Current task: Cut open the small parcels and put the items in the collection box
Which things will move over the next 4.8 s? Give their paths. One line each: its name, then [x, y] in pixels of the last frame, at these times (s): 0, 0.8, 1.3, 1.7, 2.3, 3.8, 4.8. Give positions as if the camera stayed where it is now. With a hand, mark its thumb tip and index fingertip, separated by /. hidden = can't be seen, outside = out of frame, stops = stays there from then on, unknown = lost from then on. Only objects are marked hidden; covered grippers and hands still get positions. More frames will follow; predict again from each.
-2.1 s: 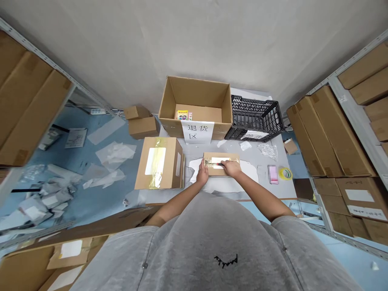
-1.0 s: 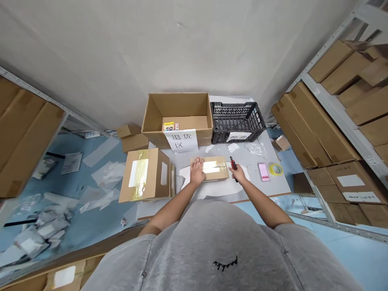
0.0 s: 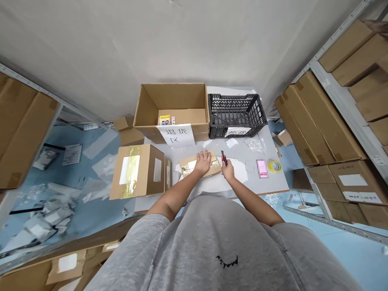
red and black utility knife: [225, 161] [217, 169] [216, 166] [215, 166] [223, 154] hidden [230, 175]
left hand: [213, 160]/[211, 152] [215, 159]/[212, 152] [214, 158]/[210, 153] [213, 158]/[210, 153] [214, 164]/[213, 154] [217, 166]/[216, 164] [215, 166]/[215, 164]
right hand: [221, 162]/[221, 162] [215, 163]/[214, 166] [214, 162]/[213, 165] [214, 162]/[213, 164] [216, 158]/[221, 156] unknown

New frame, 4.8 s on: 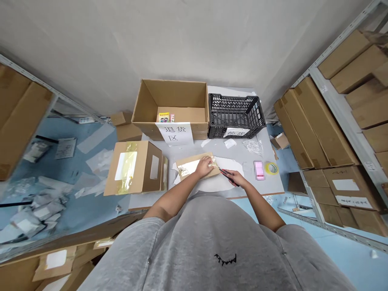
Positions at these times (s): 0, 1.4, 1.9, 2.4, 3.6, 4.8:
red and black utility knife: [227, 175] [212, 157] hidden hidden [218, 157] [210, 166]
left hand: [213, 166]/[213, 164] [189, 156]/[179, 153] [195, 159]/[182, 153] [203, 167]/[200, 153] [205, 160]/[205, 151] [205, 160]/[205, 153]
right hand: [225, 172]/[223, 168] [212, 162]/[213, 160] unknown

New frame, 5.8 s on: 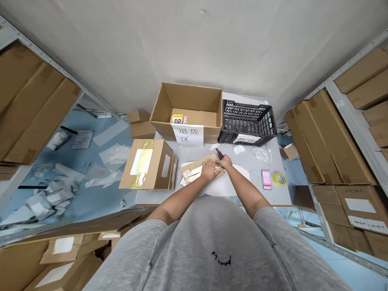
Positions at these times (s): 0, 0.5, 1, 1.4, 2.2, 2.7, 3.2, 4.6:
red and black utility knife: [220, 155] [226, 165] [227, 170] [228, 169] [228, 172] hidden hidden [228, 176]
left hand: [220, 170]/[215, 165] [220, 168]/[215, 167] [220, 168]/[217, 167] [220, 169]/[217, 168] [210, 179]/[209, 168] [204, 181]/[206, 172] [191, 177]/[191, 169] [195, 172]/[186, 159]
right hand: [215, 162]/[220, 159] [226, 166]/[225, 164] [227, 171]/[224, 167] [227, 171]/[225, 168] [229, 177]/[229, 170] [215, 167]/[211, 166] [216, 180]/[209, 168] [211, 172]/[206, 166]

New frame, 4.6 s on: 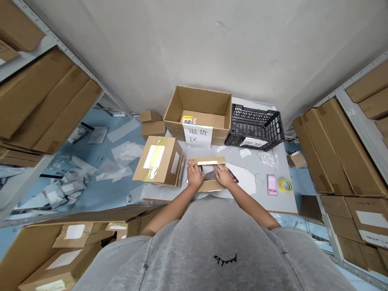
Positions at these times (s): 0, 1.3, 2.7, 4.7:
left hand: [202, 171]/[194, 158] [188, 163]/[185, 154] [202, 178]/[200, 177] [202, 174]/[200, 160]
right hand: [217, 172]/[213, 166] [222, 165]/[221, 159] [222, 169]/[221, 158] [226, 173]/[227, 161]

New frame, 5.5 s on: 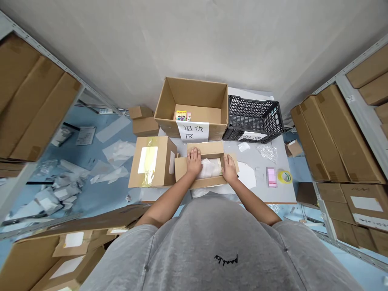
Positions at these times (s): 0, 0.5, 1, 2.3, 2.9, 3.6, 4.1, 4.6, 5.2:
left hand: [202, 164]/[200, 149] [208, 172]/[207, 165] [208, 175]/[206, 163] [205, 156]/[205, 157] [206, 161]/[206, 156] [215, 172]/[222, 167] [217, 173]/[223, 168] [216, 171]/[218, 170] [208, 170]/[210, 168]

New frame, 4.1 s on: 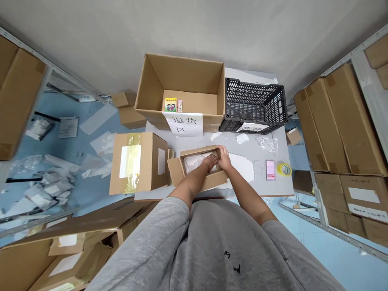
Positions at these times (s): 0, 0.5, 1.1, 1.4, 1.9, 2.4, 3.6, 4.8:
flat item in white wrapping: [200, 162] [200, 162] [202, 165] [204, 163] [205, 164] [204, 161] [204, 159] [210, 160]
left hand: [214, 168]/[220, 162] [213, 166]/[215, 165] [203, 166]/[205, 164] [206, 165]/[206, 163] [204, 164]/[204, 164] [201, 162]/[201, 162] [203, 158]/[201, 159] [197, 162]/[199, 158]
right hand: [221, 160]/[216, 146] [220, 161]/[216, 146] [220, 161]/[215, 146] [220, 159]/[215, 145] [210, 164]/[207, 159] [211, 163]/[209, 161] [216, 165]/[215, 162] [214, 161]/[212, 159]

